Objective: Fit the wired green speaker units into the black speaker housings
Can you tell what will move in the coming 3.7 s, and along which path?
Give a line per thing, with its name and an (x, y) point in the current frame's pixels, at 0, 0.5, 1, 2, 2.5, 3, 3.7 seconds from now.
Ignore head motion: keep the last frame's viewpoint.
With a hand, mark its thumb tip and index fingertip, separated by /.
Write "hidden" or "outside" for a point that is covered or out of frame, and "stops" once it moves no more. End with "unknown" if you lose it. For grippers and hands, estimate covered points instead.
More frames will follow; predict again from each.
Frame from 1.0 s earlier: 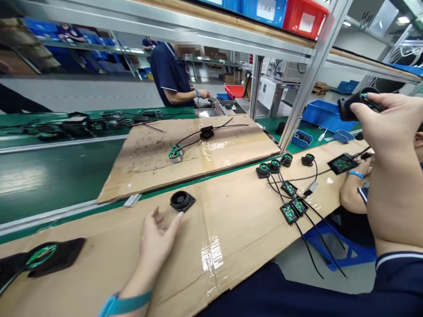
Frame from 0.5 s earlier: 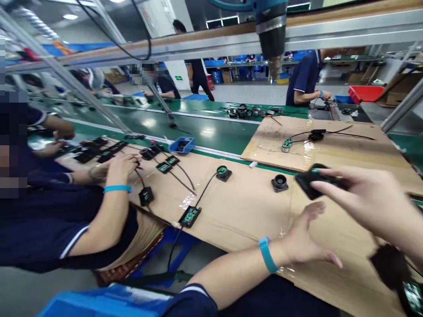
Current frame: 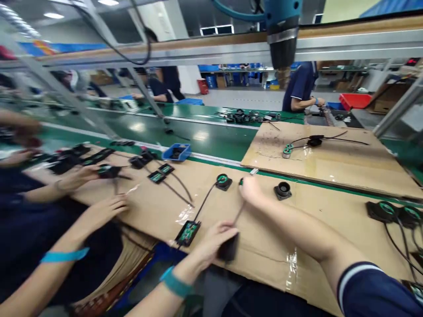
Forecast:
black speaker housing: (283, 190) (283, 190) (283, 190) (278, 208) (284, 211) (287, 217) (290, 215)
wired green speaker unit: (288, 151) (286, 152) (306, 174) (297, 219) (300, 213) (291, 214) (294, 215)
left hand: (239, 228)/(235, 224) (207, 217)/(205, 206) (231, 204)/(229, 190) (286, 212)/(280, 198) (292, 217)/(288, 203) (289, 219)/(293, 207) (295, 232)/(286, 204)
right hand: (243, 186)/(244, 187) (286, 153)/(282, 148) (306, 178)/(310, 177) (296, 226)/(296, 213) (299, 219)/(304, 207) (290, 221)/(295, 210) (295, 222)/(294, 213)

